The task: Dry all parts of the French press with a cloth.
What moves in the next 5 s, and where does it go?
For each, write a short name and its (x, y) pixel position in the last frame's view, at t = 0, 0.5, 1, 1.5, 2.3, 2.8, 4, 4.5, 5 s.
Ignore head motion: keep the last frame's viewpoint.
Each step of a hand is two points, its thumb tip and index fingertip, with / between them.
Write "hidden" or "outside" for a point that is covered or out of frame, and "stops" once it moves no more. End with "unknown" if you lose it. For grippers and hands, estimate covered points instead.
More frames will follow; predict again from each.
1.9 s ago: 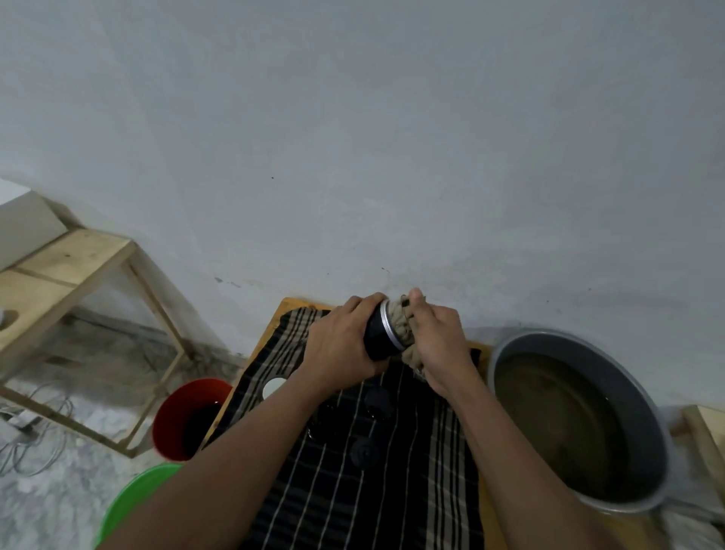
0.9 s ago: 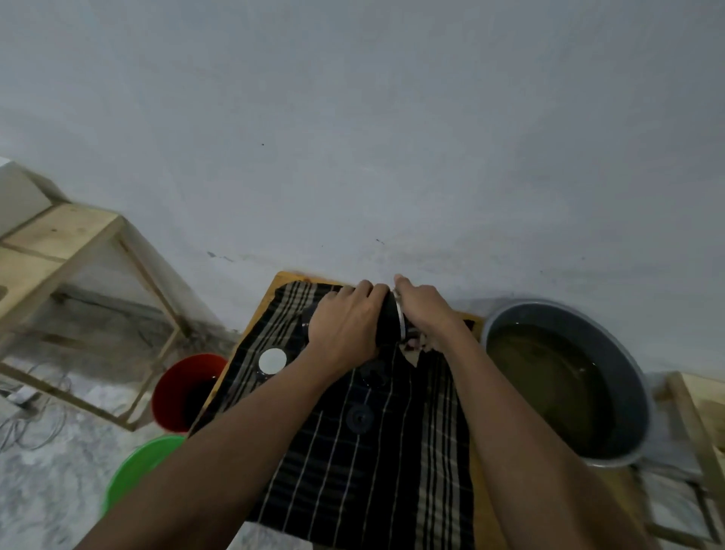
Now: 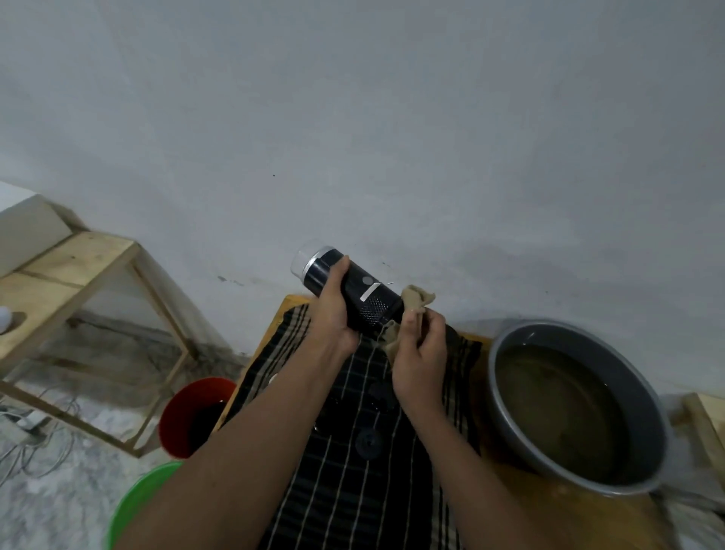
beige drying cloth: (408, 312) (381, 366) (399, 352) (397, 352) (413, 422) (411, 418) (406, 419) (401, 410) (410, 415)
black French press body with clear rim: (352, 290) (348, 297) (360, 298) (360, 292) (342, 345) stops
small black mesh filter basket: (369, 443) (369, 443) (369, 443) (369, 443) (369, 443) hidden (383, 395) (391, 388) (392, 391)
left hand: (357, 261)/(360, 277) (365, 282)/(348, 283) (386, 297)/(362, 284) (385, 289)/(352, 266) (362, 359)/(335, 324) (375, 399)/(361, 371) (395, 415)/(394, 377) (398, 390)/(396, 389) (405, 402)/(395, 375)
right hand: (408, 311)/(404, 313) (403, 305)/(377, 321) (426, 326)/(402, 325) (407, 311)/(389, 327) (413, 384)/(408, 394) (424, 375)/(413, 386) (395, 381)/(393, 387) (403, 369)/(395, 374) (408, 371)/(408, 385)

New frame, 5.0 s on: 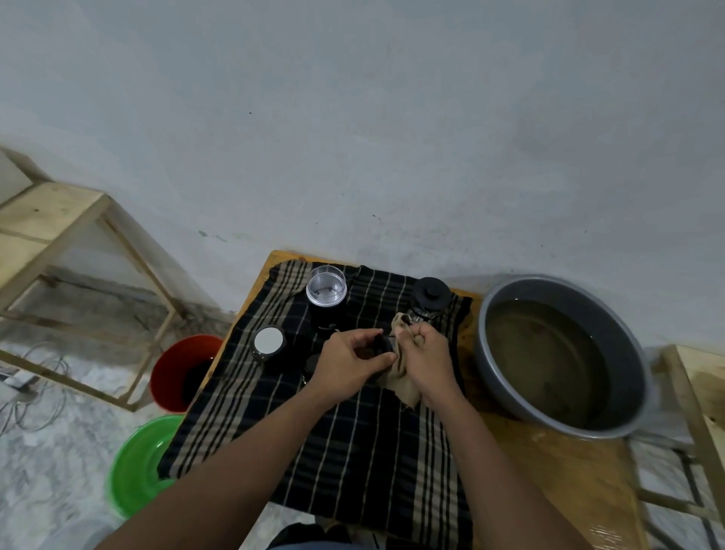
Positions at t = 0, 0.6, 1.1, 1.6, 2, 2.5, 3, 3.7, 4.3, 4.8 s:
beige drying cloth: (400, 369) (398, 356) (392, 359) (393, 359) (394, 358) (404, 342) (401, 354) (382, 342) (393, 367) (405, 367)
small black mesh filter basket: (382, 345) (384, 335) (376, 330) (378, 334) (378, 342) (369, 344) (378, 345) (364, 345) (364, 359) (380, 366)
left hand: (395, 356)/(385, 330) (387, 330)/(387, 340) (368, 319)/(385, 337) (369, 319)/(390, 336) (377, 331)/(389, 342) (356, 331)/(382, 353) (374, 327)/(383, 341) (360, 328)/(382, 345) (350, 349)/(375, 365) (378, 355)/(391, 369)
right hand: (398, 325)/(398, 339) (403, 317)/(394, 327) (380, 334)/(388, 325) (392, 328)/(391, 330) (393, 322)/(393, 338) (403, 319)/(399, 326) (392, 330)/(395, 328) (378, 332)/(379, 318) (380, 342)/(384, 338) (391, 346)/(395, 340)

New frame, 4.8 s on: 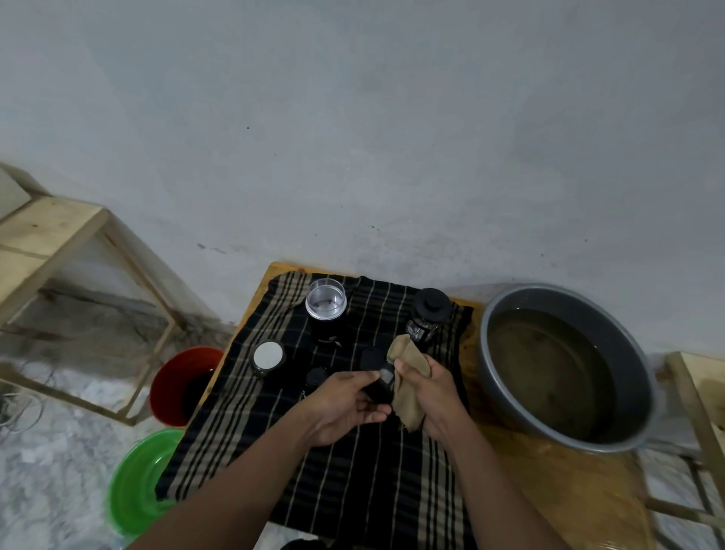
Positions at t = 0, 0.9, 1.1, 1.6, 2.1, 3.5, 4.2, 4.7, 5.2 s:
beige drying cloth: (407, 382) (403, 384) (402, 380) (405, 388) (414, 382) (403, 418) (401, 417) (403, 407) (398, 412)
small black mesh filter basket: (382, 382) (377, 377) (377, 375) (380, 369) (389, 370) (373, 383) (376, 388) (375, 393) (357, 408)
left hand: (380, 371)/(392, 385) (375, 368)/(378, 365) (375, 373)/(377, 364) (374, 368)/(372, 353) (390, 397)/(365, 340) (373, 387)/(382, 339) (386, 401)/(369, 359) (377, 401)/(369, 377) (366, 413)/(360, 386)
right hand: (392, 361)/(397, 355) (388, 365)/(391, 353) (388, 361)/(392, 348) (388, 364)/(393, 357) (404, 358)/(402, 352) (386, 378)/(395, 403) (391, 378)/(383, 385) (395, 379)/(398, 378) (392, 386)/(398, 395)

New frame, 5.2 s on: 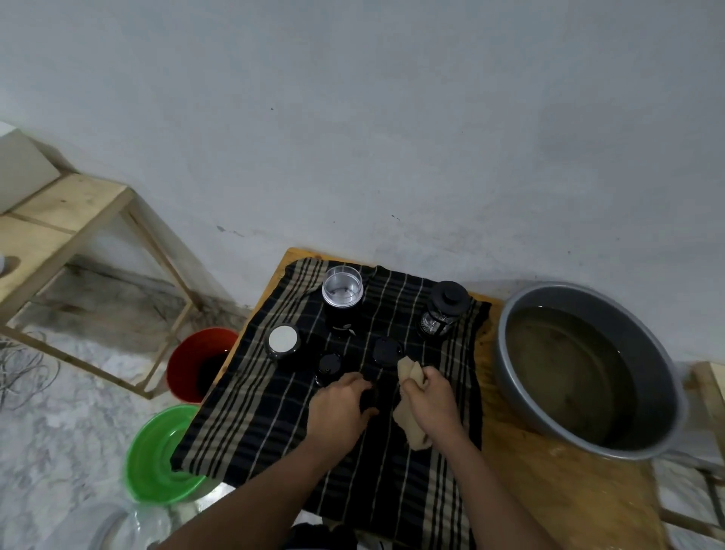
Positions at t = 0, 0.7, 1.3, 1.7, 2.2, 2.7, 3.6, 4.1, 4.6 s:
beige drying cloth: (409, 405) (406, 385) (391, 374) (384, 370) (425, 328) (441, 338) (461, 319) (435, 372) (446, 347)
black cup-shaped part: (330, 369) (320, 366) (363, 342) (368, 330) (389, 329) (434, 328) (433, 319) (432, 339) (422, 326)
left hand: (377, 404)/(372, 377) (336, 374)/(321, 338) (370, 333)/(366, 325) (377, 316)/(374, 308) (383, 302)/(382, 315) (438, 315)/(429, 315) (416, 291)/(409, 327) (434, 326)/(417, 317) (444, 332)/(434, 318)
right hand: (404, 378)/(410, 388) (413, 349)/(409, 370) (381, 332)/(379, 344) (384, 325)/(376, 326) (411, 317)/(431, 319) (446, 297)/(419, 310) (488, 294)/(452, 310) (445, 307)/(420, 325) (450, 289)/(437, 328)

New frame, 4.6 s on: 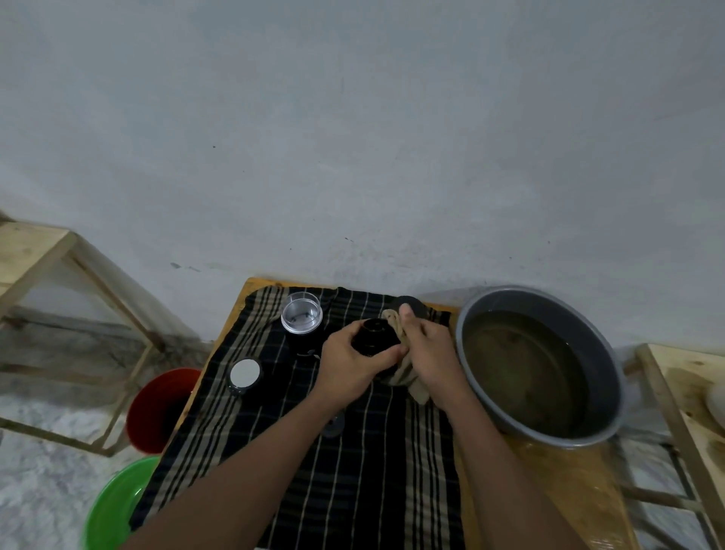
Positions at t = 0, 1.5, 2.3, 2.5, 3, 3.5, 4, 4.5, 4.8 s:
beige drying cloth: (403, 361) (427, 427) (423, 415) (417, 415) (381, 393) (389, 440) (389, 439) (388, 441) (389, 433)
black cup-shaped part: (376, 344) (395, 379) (400, 372) (396, 371) (331, 366) (294, 410) (286, 402) (292, 411) hidden
left hand: (400, 347)/(390, 334) (410, 407)/(387, 389) (409, 403)/(400, 361) (409, 401)/(397, 367) (360, 376)/(334, 358) (319, 424)/(287, 391) (305, 413)/(277, 382) (317, 427)/(283, 406) (335, 396)/(309, 370)
right hand: (401, 304)/(393, 343) (412, 359)/(399, 365) (414, 340)/(411, 386) (415, 344)/(426, 391) (378, 333)/(388, 370) (377, 394)/(383, 408) (381, 400)/(385, 415) (378, 398)/(382, 416) (380, 387)/(383, 405)

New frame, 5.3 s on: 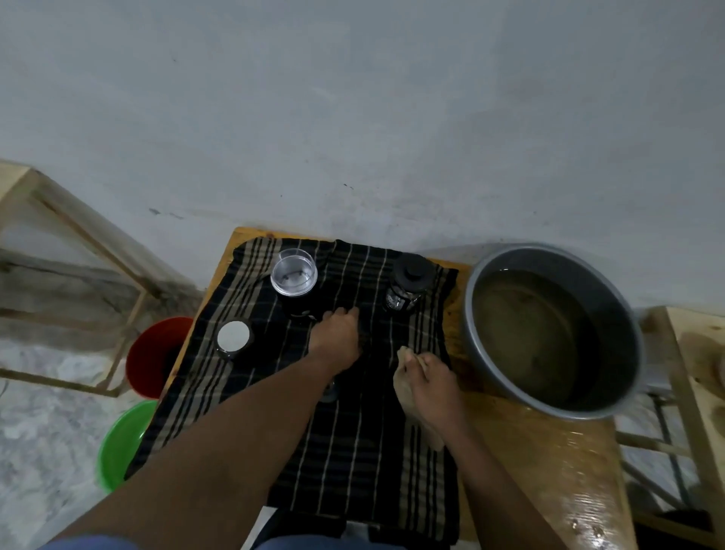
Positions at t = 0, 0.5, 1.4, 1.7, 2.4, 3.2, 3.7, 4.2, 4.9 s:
beige drying cloth: (407, 394) (399, 369) (408, 371) (401, 363) (386, 358) (385, 365) (399, 367) (390, 368) (370, 349)
flat round black lid: (358, 337) (380, 333) (387, 338) (390, 331) (376, 335) (371, 321) (392, 330) (383, 328) (302, 268)
left hand: (361, 350)/(354, 311) (387, 323)/(396, 330) (395, 352)/(386, 322) (401, 352)/(402, 327) (387, 324)/(398, 335) (375, 323)/(387, 323) (395, 333)/(389, 323) (388, 335)/(397, 335) (312, 289)/(286, 241)
right hand: (408, 351)/(406, 367) (391, 327)/(376, 330) (424, 319)/(407, 320) (407, 311)/(388, 318) (385, 307)/(369, 314) (392, 317)/(382, 343) (418, 315)/(399, 340) (396, 326)/(389, 353) (324, 292)/(318, 258)

